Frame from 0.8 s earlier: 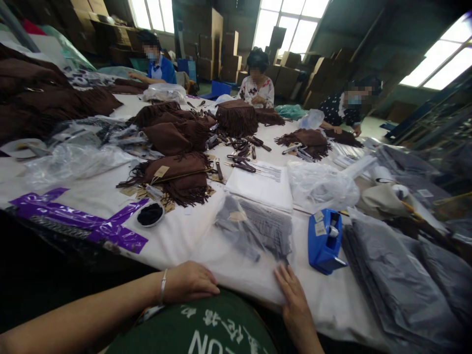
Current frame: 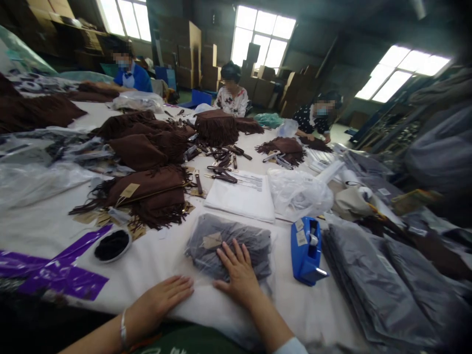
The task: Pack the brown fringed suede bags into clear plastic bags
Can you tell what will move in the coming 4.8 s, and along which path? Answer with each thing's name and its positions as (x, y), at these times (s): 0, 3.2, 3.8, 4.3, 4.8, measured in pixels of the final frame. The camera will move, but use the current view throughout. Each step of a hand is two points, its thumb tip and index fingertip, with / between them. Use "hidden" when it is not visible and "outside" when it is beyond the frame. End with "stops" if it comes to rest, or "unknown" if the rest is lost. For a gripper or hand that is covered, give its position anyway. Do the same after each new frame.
clear plastic bag with a fringed bag inside: (230, 250) (236, 240) stops
small white packet: hidden (228, 273) (210, 237) (201, 237) (193, 237)
small white packet: hidden (234, 278) (264, 254) hidden hidden
left hand: (177, 297)/(197, 289) (231, 269)/(234, 265) (200, 228)/(202, 227) unknown
right hand: (218, 281)/(219, 248) (228, 255)/(226, 246) (274, 241)/(273, 236) (284, 186)/(284, 191) (299, 216)/(297, 212)

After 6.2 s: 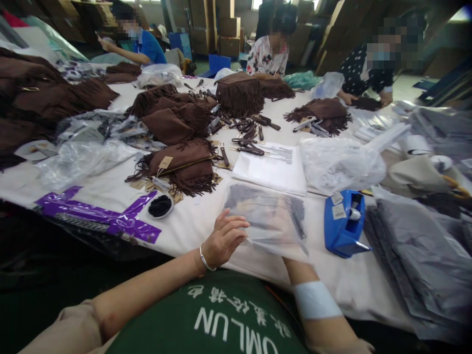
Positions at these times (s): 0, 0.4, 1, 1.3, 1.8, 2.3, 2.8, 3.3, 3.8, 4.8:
clear plastic bag with a fringed bag inside: (265, 218) (265, 219) (266, 216) (266, 216) (263, 220) (256, 229) (259, 231) stops
left hand: (240, 239)/(245, 240) (220, 239)/(235, 228) (207, 245)/(235, 237) (195, 248)/(225, 240) (218, 225)/(223, 222) (207, 220)/(206, 220) (257, 230)/(252, 229) (260, 239)/(256, 233) (259, 233)/(255, 230) (264, 238)/(262, 234)

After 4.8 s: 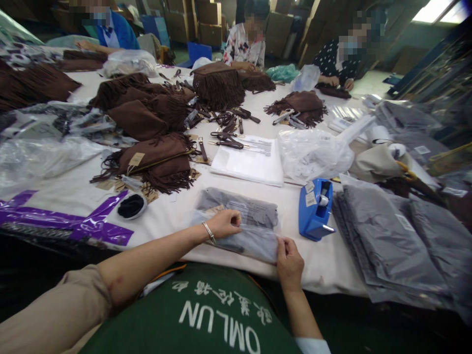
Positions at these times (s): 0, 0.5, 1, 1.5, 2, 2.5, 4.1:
piece of clear tape: hidden hidden (327, 218) (332, 222) (332, 239) (245, 209) hidden
left hand: (240, 230)/(237, 227) (240, 223)/(235, 225) (240, 223)/(235, 224) (240, 222)/(235, 224) (240, 223)/(235, 224) (240, 223)/(235, 223) (208, 218)/(205, 217)
right hand: (280, 241)/(278, 242) (283, 238)/(283, 242) (336, 222)/(327, 222) (342, 225)/(337, 220) (331, 239)/(355, 231) (250, 222)/(246, 201) (220, 207)/(227, 197)

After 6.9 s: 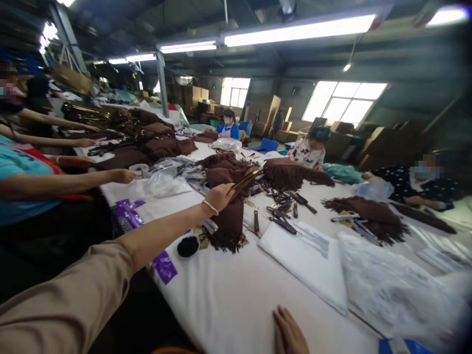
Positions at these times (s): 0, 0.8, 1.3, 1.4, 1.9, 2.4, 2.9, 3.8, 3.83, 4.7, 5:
brown fringed suede bag with wrapped strap: (237, 192) (284, 313) (280, 309) (282, 310) (282, 313) (280, 314) (281, 312) (286, 321) (286, 319) (280, 312) (281, 308)
left hand: (234, 194)/(236, 188) (225, 287)/(231, 286) (221, 274)/(227, 265) (220, 269)/(226, 266) (218, 251)/(224, 251) (211, 254)/(213, 257) (209, 297)/(199, 311) (231, 295)/(228, 306) (233, 295)/(229, 305) (241, 307)/(237, 316) (238, 298)/(240, 312)
right hand: (277, 331)/(272, 314) (259, 339)/(259, 322) (251, 296)/(243, 279) (250, 288)/(242, 276) (246, 314)/(245, 288) (228, 275)/(224, 272) (243, 268)/(248, 254) unknown

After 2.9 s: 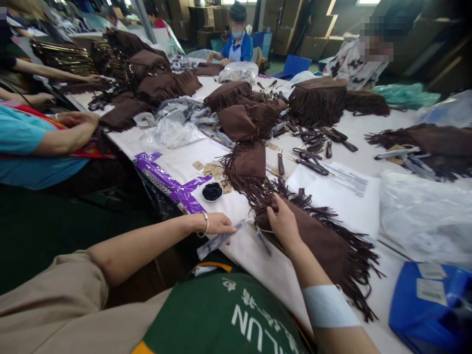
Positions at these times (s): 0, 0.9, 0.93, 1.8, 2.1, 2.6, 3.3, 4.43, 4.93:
brown fringed suede bag with wrapped strap: (311, 243) (314, 248) (315, 247) (309, 242) (310, 239) (302, 251) (311, 261) (305, 244) (310, 260)
left hand: (238, 231)/(230, 240) (259, 229)/(255, 236) (260, 229)/(256, 235) (269, 238)/(265, 244) (266, 232)/(267, 241) (269, 222)/(268, 222) (269, 242)/(286, 226) (297, 259)/(318, 262) (286, 281)/(316, 278)

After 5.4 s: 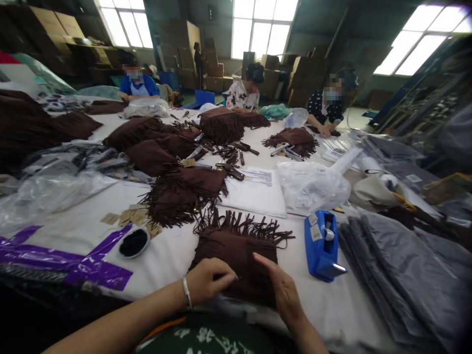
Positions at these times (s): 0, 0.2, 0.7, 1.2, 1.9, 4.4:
brown fringed suede bag with wrapped strap: (237, 265) (238, 267) (243, 260) (243, 268) (242, 278) (228, 254)
left hand: (232, 273)/(236, 280) (188, 235)/(191, 241) (228, 214)/(228, 223) unknown
right hand: (273, 268)/(260, 257) (304, 254)/(290, 256) (261, 224)/(253, 231) (253, 255)/(245, 241) (244, 252)/(239, 244) (228, 254)/(226, 238)

